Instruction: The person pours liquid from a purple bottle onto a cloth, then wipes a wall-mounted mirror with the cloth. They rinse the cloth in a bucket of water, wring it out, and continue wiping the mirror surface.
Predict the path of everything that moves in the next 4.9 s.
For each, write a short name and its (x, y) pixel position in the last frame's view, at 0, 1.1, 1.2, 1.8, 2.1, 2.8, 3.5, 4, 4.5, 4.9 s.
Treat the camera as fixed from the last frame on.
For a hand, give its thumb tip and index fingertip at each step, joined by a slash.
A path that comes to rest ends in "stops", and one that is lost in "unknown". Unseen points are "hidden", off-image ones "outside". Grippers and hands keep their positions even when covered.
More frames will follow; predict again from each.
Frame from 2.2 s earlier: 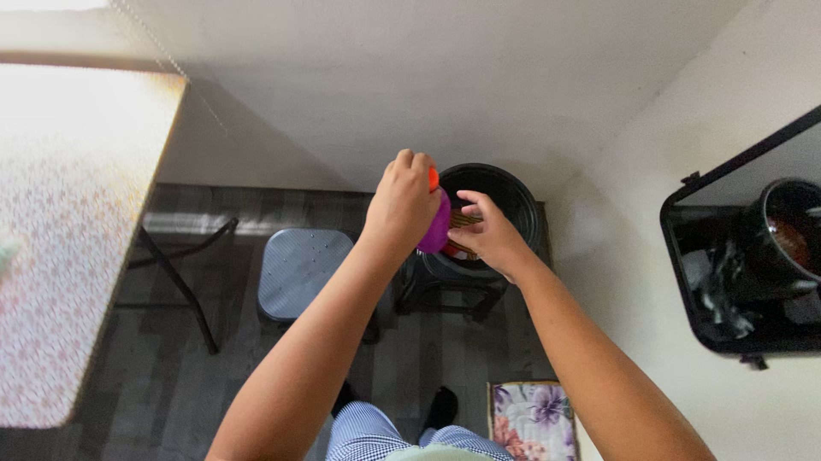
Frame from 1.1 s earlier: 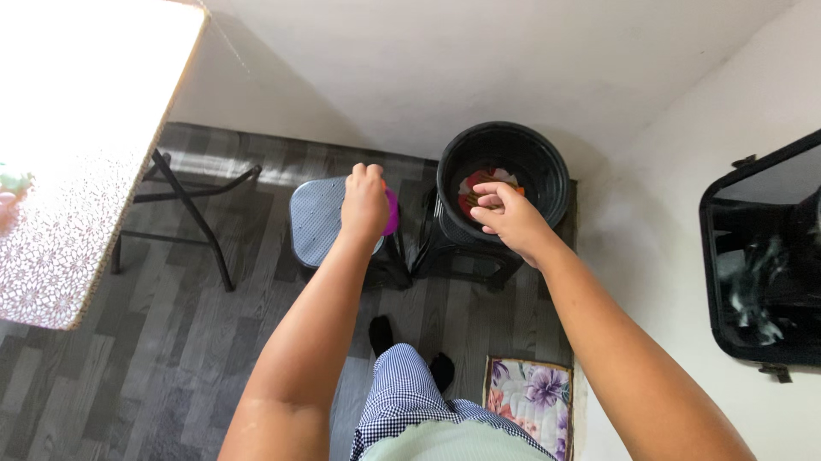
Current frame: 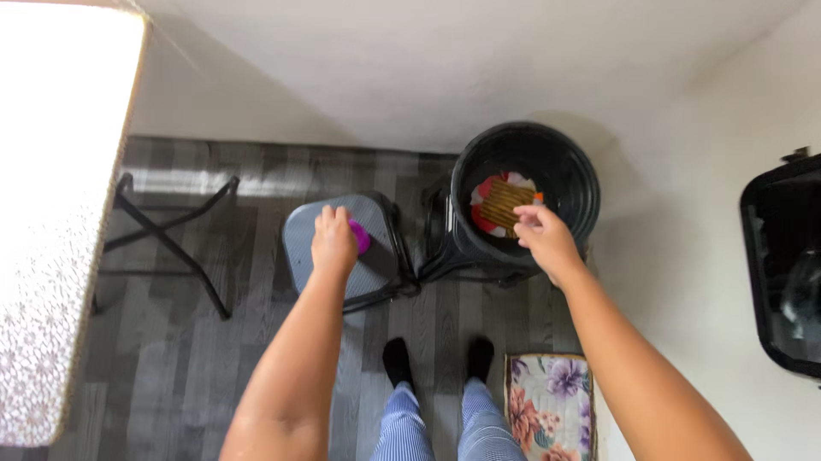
multicolored striped cloth: (504, 204) (480, 204) (482, 208) (507, 180) (513, 192) hidden hidden (519, 183) (522, 187) (524, 190)
left hand: (347, 229)/(348, 217) (474, 210)/(469, 206) (471, 208)/(462, 209) (498, 180)/(503, 190) (498, 186)/(499, 179) (498, 177)/(497, 180) (517, 158)/(517, 155) (505, 180)/(500, 182) (527, 182)/(520, 190) (519, 206)/(483, 168)
right hand: (514, 226)/(513, 210) (482, 218)/(484, 215) (487, 211)/(487, 207) (513, 186)/(508, 195) (519, 175)/(507, 189) (511, 171)/(507, 183) (522, 161)/(510, 179) (515, 180)/(514, 171) (540, 161)/(532, 181) (528, 193)/(537, 178)

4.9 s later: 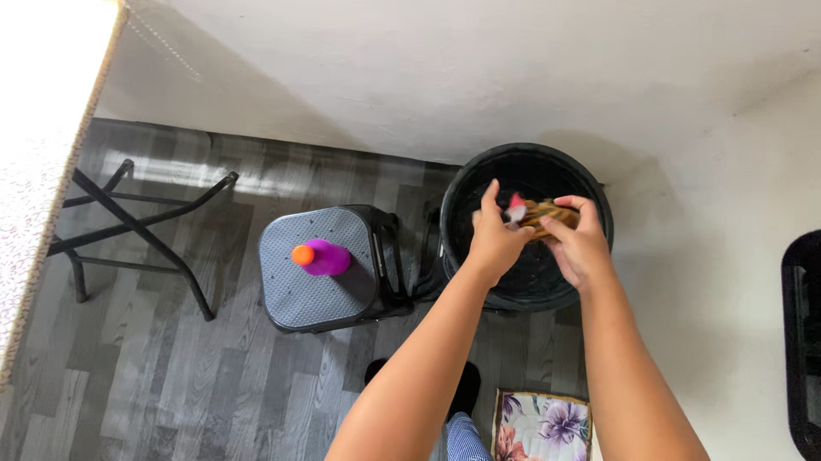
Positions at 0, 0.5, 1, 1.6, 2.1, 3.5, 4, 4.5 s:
purple bottle: (327, 257) (327, 257) (322, 259) (329, 242) (322, 233) (349, 196) (387, 157) (374, 156)
orange bottle cap: (303, 255) (303, 255) (324, 251) (328, 229) (324, 226) (339, 261) stops
multicolored striped cloth: (539, 215) (506, 199) (288, 214) (309, 224) (298, 216) (322, 214) (341, 214) (337, 213)
left hand: (532, 232)/(493, 183) (480, 205)/(477, 179) (273, 238)/(285, 210) (346, 248)/(327, 218) (347, 244)/(326, 209) (334, 221)/(313, 181) (320, 213)/(309, 182) (319, 214)/(307, 182)
right hand: (545, 218)/(557, 200) (529, 214)/(537, 194) (333, 268)/(325, 239) (321, 245)/(331, 221) (316, 239)/(306, 207) (355, 216)/(357, 168) (401, 170)/(374, 143) (394, 164)/(365, 147)

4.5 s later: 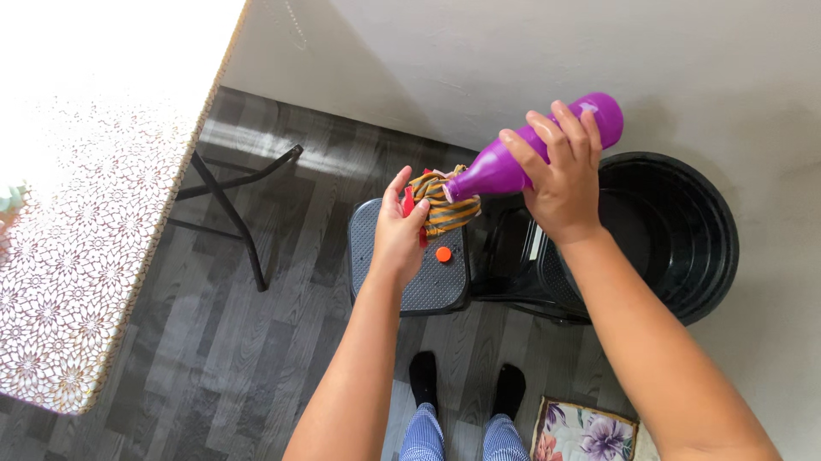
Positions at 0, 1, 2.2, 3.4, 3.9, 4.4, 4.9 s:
purple bottle: (536, 149) (446, 215) (416, 299) hidden hidden hidden hidden
multicolored striped cloth: (441, 202) (402, 215) (780, 339) hidden hidden hidden hidden
left hand: (426, 202)/(411, 167) (389, 212)/(385, 177) outside/(792, 275) unknown
right hand: (520, 158)/(501, 137) (433, 239)/(453, 195) outside unknown

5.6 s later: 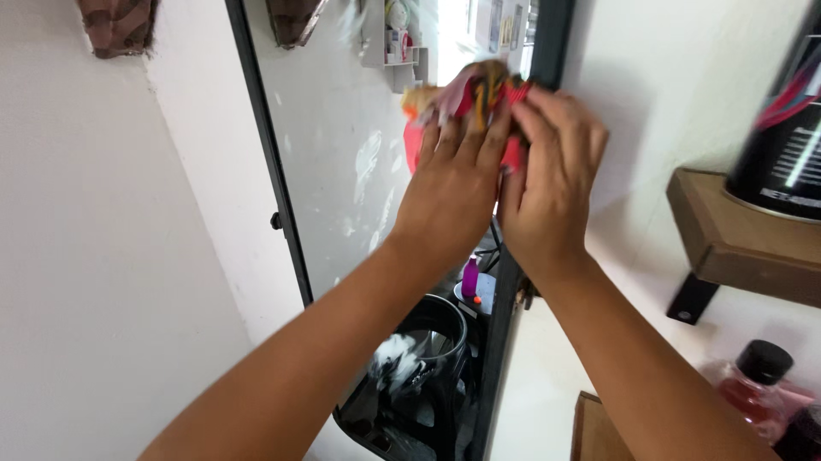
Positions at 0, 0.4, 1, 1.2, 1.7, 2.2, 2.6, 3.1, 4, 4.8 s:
multicolored striped cloth: (464, 109) outside outside outside outside outside outside outside outside outside
left hand: (496, 175)/(496, 109) (555, 88)/outside (541, 67)/(548, 46) (495, 40)/outside (539, 59)/outside (517, 88)/(525, 1) (529, 59)/outside outside outside outside
right hand: (521, 148)/(521, 101) (546, 31)/outside (555, 53)/outside (531, 53)/outside (526, 84)/outside (538, 67)/outside (479, 74)/outside (492, 87)/outside (494, 85)/outside (510, 81)/outside

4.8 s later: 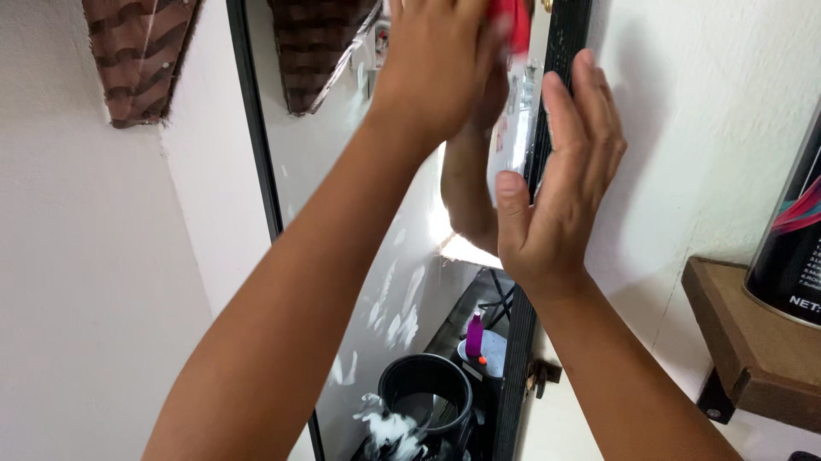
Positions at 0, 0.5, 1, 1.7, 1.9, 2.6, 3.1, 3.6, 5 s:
multicolored striped cloth: (505, 19) (473, 106) (509, 19) (573, 25) (595, 27) (572, 13) (516, 98) (544, 5) outside
left hand: (494, 66)/outside (492, 186)/(500, 122) (501, 79)/(508, 31) unknown
right hand: (509, 173)/(553, 87) (511, 179)/(554, 95) (516, 178)/(559, 96) (529, 178)/(607, 100) (531, 181)/(611, 107) (522, 188)/(600, 128) (513, 200)/(590, 133) (514, 200)/(587, 136) (521, 60)/outside

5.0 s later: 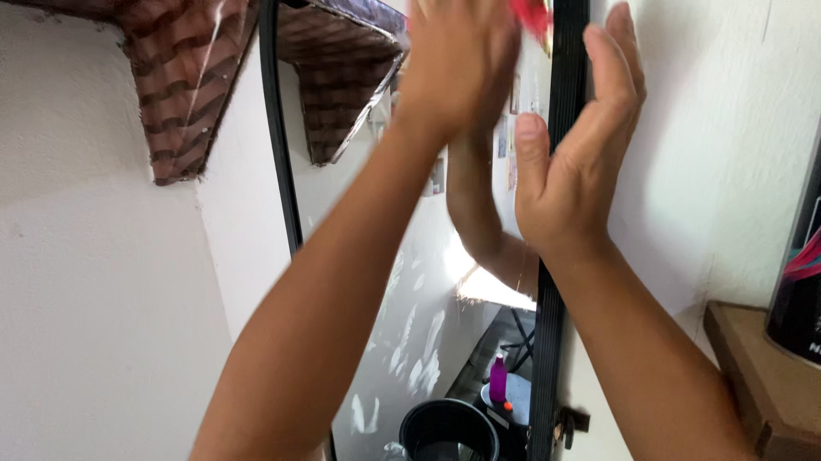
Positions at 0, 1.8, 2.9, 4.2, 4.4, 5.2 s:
multicolored striped cloth: (529, 15) hidden (366, 36) (501, 52) (477, 48) (492, 44)
left hand: (503, 52)/(504, 20) outside (375, 103)/(369, 53) (503, 96)/(498, 33) (470, 72)/(457, 45) (482, 78)/(467, 34)
right hand: (529, 115)/(594, 42) (543, 109)/(606, 39) (543, 125)/(588, 62) (525, 130)/(564, 76) (525, 131)/(562, 78) (527, 118)/(568, 64)

